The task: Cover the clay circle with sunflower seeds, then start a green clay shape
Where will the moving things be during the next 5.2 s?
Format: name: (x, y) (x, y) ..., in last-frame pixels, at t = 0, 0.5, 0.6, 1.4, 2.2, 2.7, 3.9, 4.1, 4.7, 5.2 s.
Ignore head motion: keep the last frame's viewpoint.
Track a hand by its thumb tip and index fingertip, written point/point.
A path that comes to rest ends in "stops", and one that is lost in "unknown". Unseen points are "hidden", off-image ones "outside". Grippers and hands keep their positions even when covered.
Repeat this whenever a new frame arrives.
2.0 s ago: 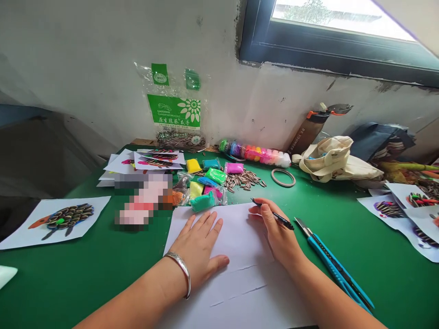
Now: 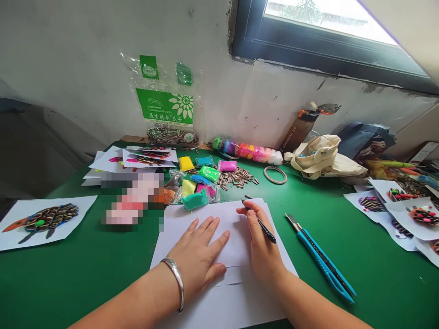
black pen: (262, 224) (254, 226) (255, 226) (255, 225) (264, 220) (257, 223) (244, 237) (243, 237) (245, 235) (256, 229)
left hand: (221, 266)/(229, 236) (192, 216)/(198, 218) (191, 215)/(195, 217) (212, 229)/(213, 238) (222, 262)/(222, 229) (214, 253)/(217, 224) (210, 252)/(213, 218) (211, 250)/(214, 218) unknown
right hand: (252, 212)/(245, 205) (241, 216)/(237, 209) (241, 215)/(237, 209) (240, 215)/(236, 208) (250, 211)/(244, 200) (246, 214)/(238, 219) (228, 236)/(224, 238) (228, 237)/(224, 238) (230, 232)/(228, 238) (240, 224)/(241, 234)

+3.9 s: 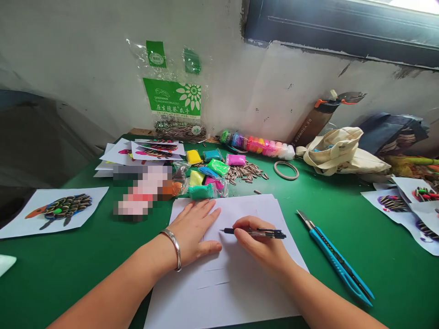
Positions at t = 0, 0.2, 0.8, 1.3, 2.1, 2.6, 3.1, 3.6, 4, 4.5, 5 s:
black pen: (254, 232) (253, 232) (256, 230) (267, 225) (269, 220) (270, 220) (278, 218) (286, 217) (260, 240) (256, 238) (269, 229)
right hand: (237, 230)/(233, 233) (237, 231)/(233, 232) (239, 227)/(237, 232) (250, 219)/(251, 228) (254, 218)/(253, 225) (256, 217)/(257, 226) (264, 217)/(265, 225) (273, 218)/(274, 227) (243, 238)/(238, 240) (244, 238)/(239, 244) (257, 232)/(257, 239)

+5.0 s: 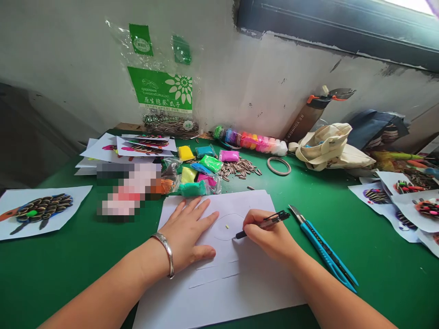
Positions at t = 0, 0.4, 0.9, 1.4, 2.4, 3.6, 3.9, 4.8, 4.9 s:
black pen: (261, 225) (269, 217) (275, 209) (277, 207) (250, 234) (240, 247) (237, 252) (239, 252) (243, 251)
right hand: (250, 229)/(249, 236) (259, 222)/(261, 227) (264, 213)/(266, 219) (265, 209)/(266, 216) (235, 233)/(228, 232) (223, 245)/(217, 244) (221, 250)/(214, 248) (222, 250)/(217, 251) (226, 247)/(221, 250)

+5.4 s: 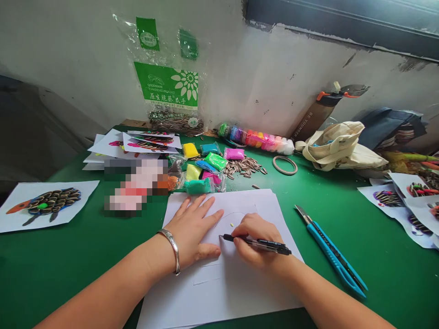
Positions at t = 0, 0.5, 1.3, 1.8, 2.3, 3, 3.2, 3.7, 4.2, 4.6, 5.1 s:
black pen: (256, 243) (270, 227) (272, 242) (273, 239) (273, 240) (277, 236) (287, 230) stops
right hand: (239, 238)/(234, 243) (250, 223)/(241, 218) (251, 237)/(246, 244) (253, 237)/(251, 245) (254, 239)/(253, 247) (258, 234)/(257, 244) (267, 228)/(264, 236) (266, 230)/(262, 238) (264, 232)/(263, 241) (266, 235)/(264, 243) (267, 229)/(263, 237)

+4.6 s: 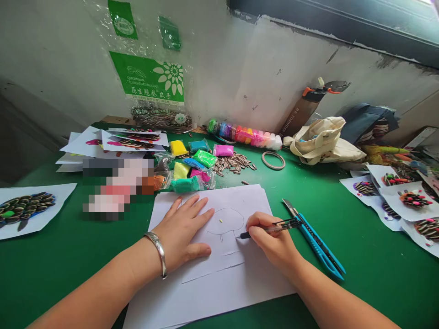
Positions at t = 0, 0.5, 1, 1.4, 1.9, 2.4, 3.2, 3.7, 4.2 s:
black pen: (270, 228) (271, 226) (269, 227) (273, 226) (275, 218) (272, 214) (265, 230) (266, 209) (266, 209)
teal-green clay packet: (185, 185) (185, 185) (185, 185) (185, 185) (185, 185) (185, 185) (184, 186) (187, 188) (204, 210)
right hand: (253, 230)/(252, 238) (254, 224)/(251, 232) (253, 226)/(251, 235) (253, 224)/(251, 232) (264, 206)/(259, 190) (275, 209)/(259, 191) (260, 200)/(246, 190) (196, 183)/(192, 191) (226, 212)/(219, 201)

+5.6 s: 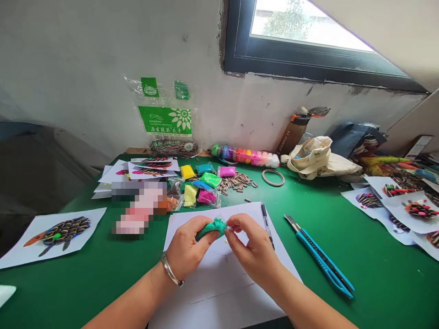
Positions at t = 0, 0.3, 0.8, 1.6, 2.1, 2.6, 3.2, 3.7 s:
teal-green clay packet: (212, 228) (213, 229) (213, 229) (212, 232) (213, 237) (211, 240) (213, 245) (212, 247)
left hand: (218, 231)/(218, 231) (217, 232)/(219, 230) (218, 233)/(219, 231) (220, 231)/(221, 233) (218, 231)/(219, 238) (219, 225)/(216, 239) (219, 224)/(219, 242) (218, 222)/(218, 243)
right hand: (230, 233)/(226, 229) (231, 232)/(227, 226) (231, 230)/(232, 236) (230, 236)/(227, 244) (232, 238)/(218, 229) (226, 240)/(215, 228) (218, 255)/(214, 237) (215, 259)/(210, 243)

